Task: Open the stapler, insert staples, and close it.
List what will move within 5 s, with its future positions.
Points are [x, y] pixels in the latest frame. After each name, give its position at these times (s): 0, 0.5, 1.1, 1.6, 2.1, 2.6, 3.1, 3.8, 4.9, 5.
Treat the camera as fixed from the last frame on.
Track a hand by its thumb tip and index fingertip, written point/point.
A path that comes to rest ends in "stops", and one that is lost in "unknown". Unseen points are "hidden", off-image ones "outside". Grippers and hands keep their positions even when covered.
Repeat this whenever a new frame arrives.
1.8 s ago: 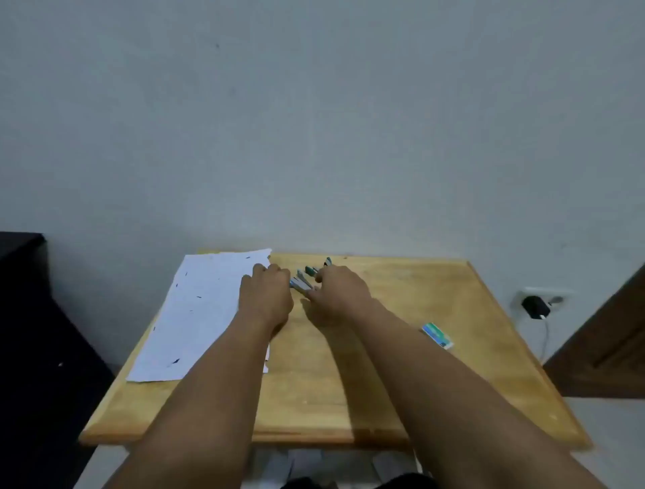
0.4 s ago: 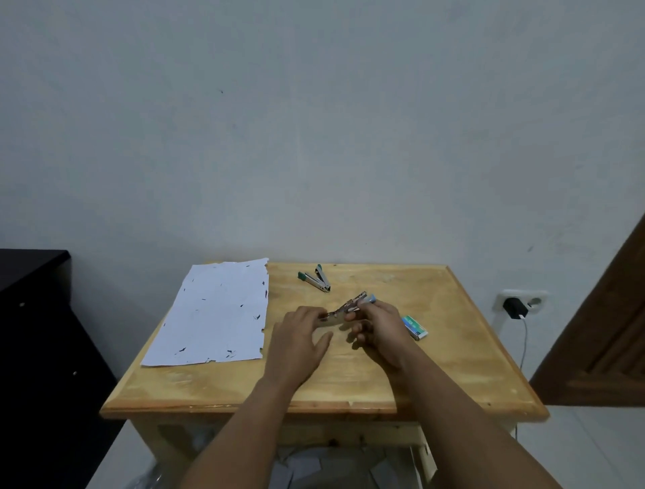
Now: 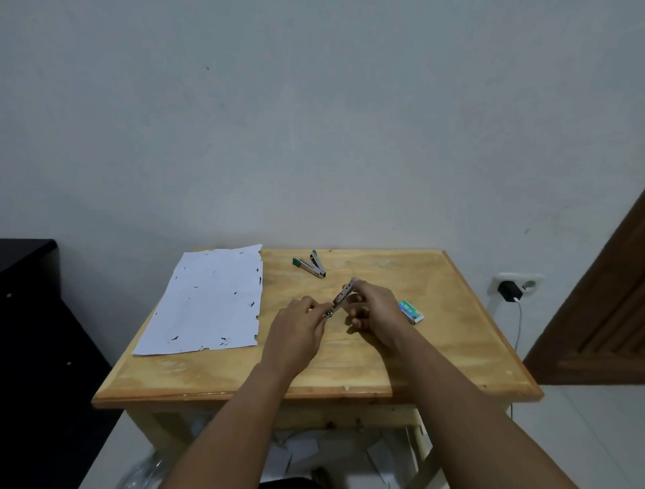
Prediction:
blue-tipped metal stapler: [341, 298] [341, 300] [345, 297] [337, 304] [333, 307] [334, 305] [333, 305] [331, 310] [332, 299] [328, 301]
left hand: [323, 319]/[330, 301] [327, 317]/[339, 284] [330, 319]/[342, 285] [328, 311]/[323, 306] [326, 312]/[323, 303] [324, 315]/[321, 311] [325, 317]/[322, 307] [326, 318]/[323, 304] [329, 313]/[325, 307] [318, 312]/[314, 301]
right hand: [352, 283]/[345, 303] [349, 289]/[341, 298] [350, 292]/[340, 294] [348, 292]/[339, 298] [343, 300]/[340, 300] [344, 294]/[340, 297] [341, 299]/[344, 295] [336, 294]/[345, 292] [380, 277]/[353, 291] [371, 273]/[351, 289]

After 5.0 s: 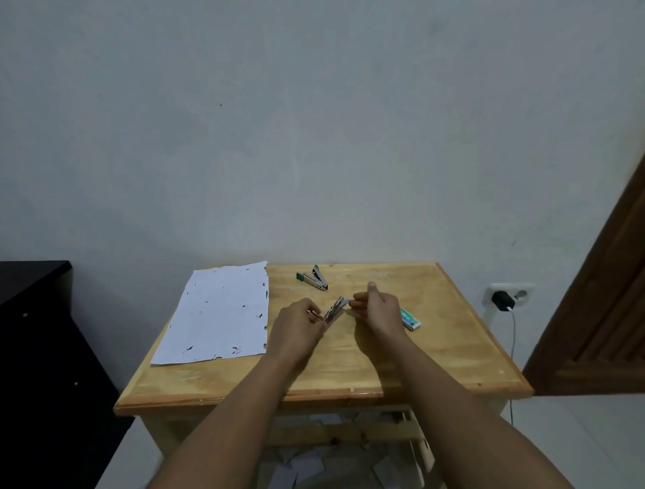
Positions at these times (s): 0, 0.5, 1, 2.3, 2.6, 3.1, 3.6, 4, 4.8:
blue-tipped metal stapler: [333, 311] [333, 304] [352, 306] stops
small green and blue staple box: [410, 320] [405, 317] [397, 319] [382, 308] stops
left hand: [323, 321]/[320, 311] [323, 316]/[316, 311] [382, 297]/[377, 297] [377, 305]/[374, 306] [373, 305]/[373, 304] [376, 306]/[374, 305] stops
right hand: [371, 284]/[353, 299] [403, 316]/[411, 307] [396, 323]/[402, 305] [403, 315]/[402, 312] [402, 313]/[400, 307] [399, 316]/[398, 313] [401, 312]/[399, 312] [396, 318]/[395, 314] [398, 318]/[399, 318]

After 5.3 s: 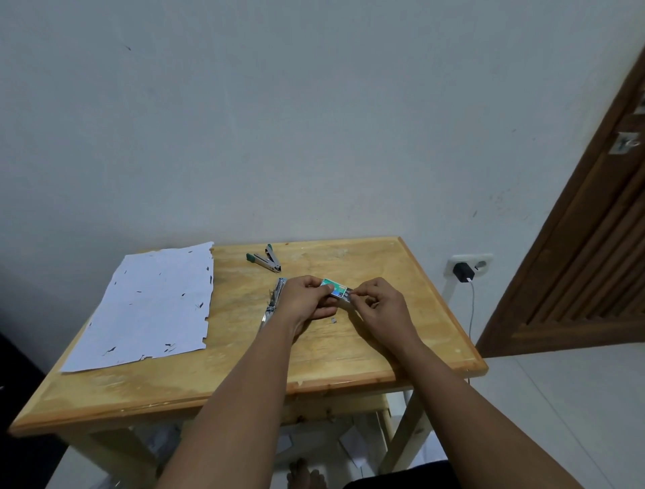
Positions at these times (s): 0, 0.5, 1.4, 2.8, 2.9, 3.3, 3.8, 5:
blue-tipped metal stapler: [273, 301] [273, 301] [273, 301] [273, 301] [273, 301] [273, 301] [248, 312] [213, 329]
small green and blue staple box: [337, 290] [337, 291] [333, 285] [339, 287] [342, 287] [358, 280] hidden [363, 281]
strip of staples: hidden hidden [358, 290] hidden hidden [349, 294] [330, 296] [271, 311]
left hand: [331, 288]/[329, 288] [333, 290]/[331, 288] [326, 283]/[319, 279] [333, 284]/[334, 280] [333, 277]/[334, 274] [286, 281]/[265, 266] [254, 309]/[260, 304] [258, 315]/[259, 305]
right hand: [354, 296]/[352, 293] [350, 296]/[352, 291] [366, 288]/[366, 292] [341, 295]/[353, 293] [340, 293]/[350, 293] [353, 285]/[358, 284] [338, 295]/[338, 295] [274, 306]/[271, 309]

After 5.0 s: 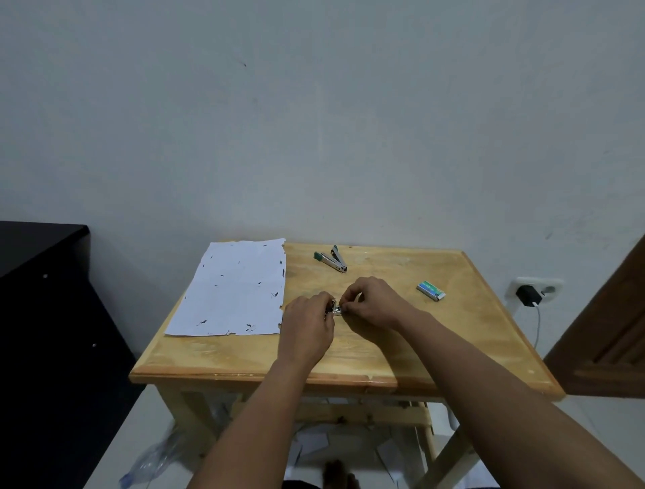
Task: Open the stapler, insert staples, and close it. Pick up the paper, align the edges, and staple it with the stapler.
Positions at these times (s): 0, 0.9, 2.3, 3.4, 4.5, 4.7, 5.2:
blue-tipped metal stapler: [336, 310] [346, 313] [361, 313] [385, 295] [268, 278] [253, 271] [238, 253]
left hand: [330, 309]/[332, 301] [332, 310]/[330, 296] [330, 315]/[339, 302] [350, 305]/[348, 283] [174, 309]/[187, 289] [165, 312]/[186, 286] [195, 294]/[186, 278]
right hand: [344, 303]/[341, 306] [346, 313]/[340, 305] [361, 308]/[358, 297] [364, 307]/[372, 278] [287, 273]/[303, 285] [277, 273]/[294, 284] [279, 267]/[290, 271]

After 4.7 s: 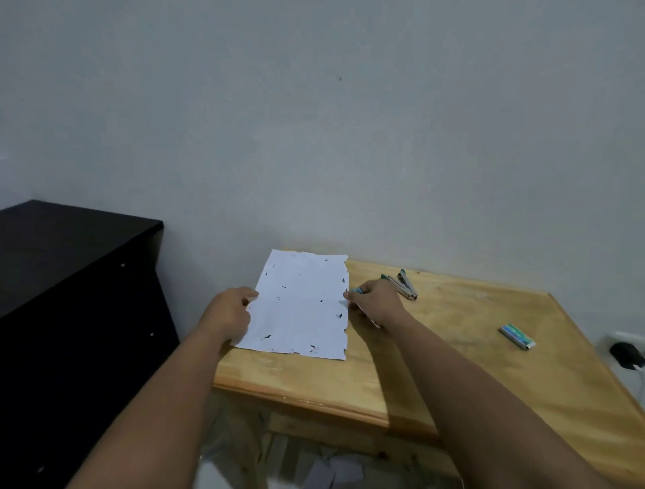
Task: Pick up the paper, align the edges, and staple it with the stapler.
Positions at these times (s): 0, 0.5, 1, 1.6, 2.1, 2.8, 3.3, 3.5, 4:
blue-tipped metal stapler: [366, 307] [360, 285] [359, 277] [382, 287] [400, 311] [415, 345] [392, 318] [393, 317] [393, 325]
white sheet of paper: [299, 302] [299, 302] [307, 296] [307, 310] [321, 303] [328, 296] [327, 282] [330, 284] [336, 287]
left hand: [233, 320]/[253, 295] [262, 305]/[254, 286] [263, 300]/[257, 266] [263, 265]/[273, 283] [278, 278]/[276, 264] [311, 315]/[306, 304] [318, 305]/[310, 296] [318, 305]/[310, 296] [322, 308]/[315, 297]
right hand: [345, 294]/[361, 307] [348, 287]/[357, 292] [349, 284]/[350, 287] [372, 296]/[357, 296] [366, 302]/[376, 293] [397, 326]/[397, 334] [383, 325]/[380, 323] [381, 319]/[377, 321] [386, 322]/[377, 328]

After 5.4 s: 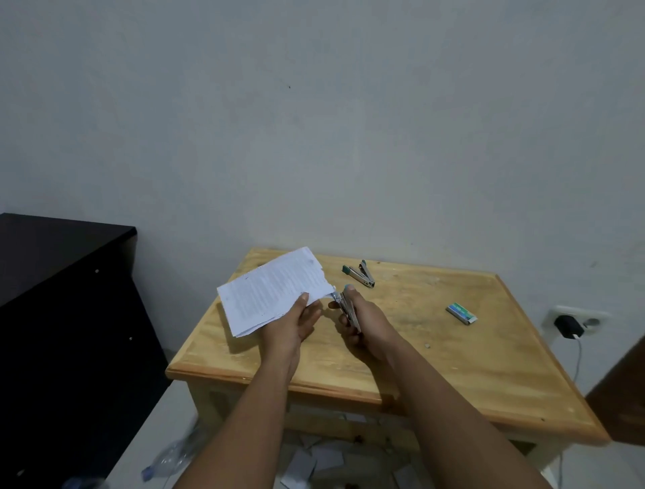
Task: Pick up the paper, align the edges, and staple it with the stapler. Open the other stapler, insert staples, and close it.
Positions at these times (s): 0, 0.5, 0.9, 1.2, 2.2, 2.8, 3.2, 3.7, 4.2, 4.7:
blue-tipped metal stapler: [348, 309] [338, 313] [341, 311] [350, 310] [354, 310] [345, 295] [343, 282] stops
green-tipped metal stapler: [360, 275] [360, 275] [360, 275] [360, 275] [360, 275] [360, 275] [360, 275] [348, 269] [372, 275] [366, 307]
white sheet of paper: [274, 289] [280, 290] [285, 291] [283, 290] [307, 289] [287, 285] [296, 288] [279, 285] stops
left hand: [306, 299]/[295, 296] [316, 301]/[317, 299] [322, 304]/[322, 303] [322, 303]/[316, 298] [286, 297]/[280, 287] [263, 287]/[240, 268] [287, 290]/[269, 281] [280, 289]/[264, 277] [326, 277]/[320, 281] [345, 300]/[348, 300]
right hand: [347, 286]/[330, 313] [330, 299]/[323, 321] [336, 295]/[325, 320] [341, 287]/[337, 308] [344, 296]/[341, 308] [336, 299]/[350, 314] [346, 290]/[355, 291] [354, 273]/[359, 270] [373, 281]/[375, 279] [363, 303]/[372, 295]

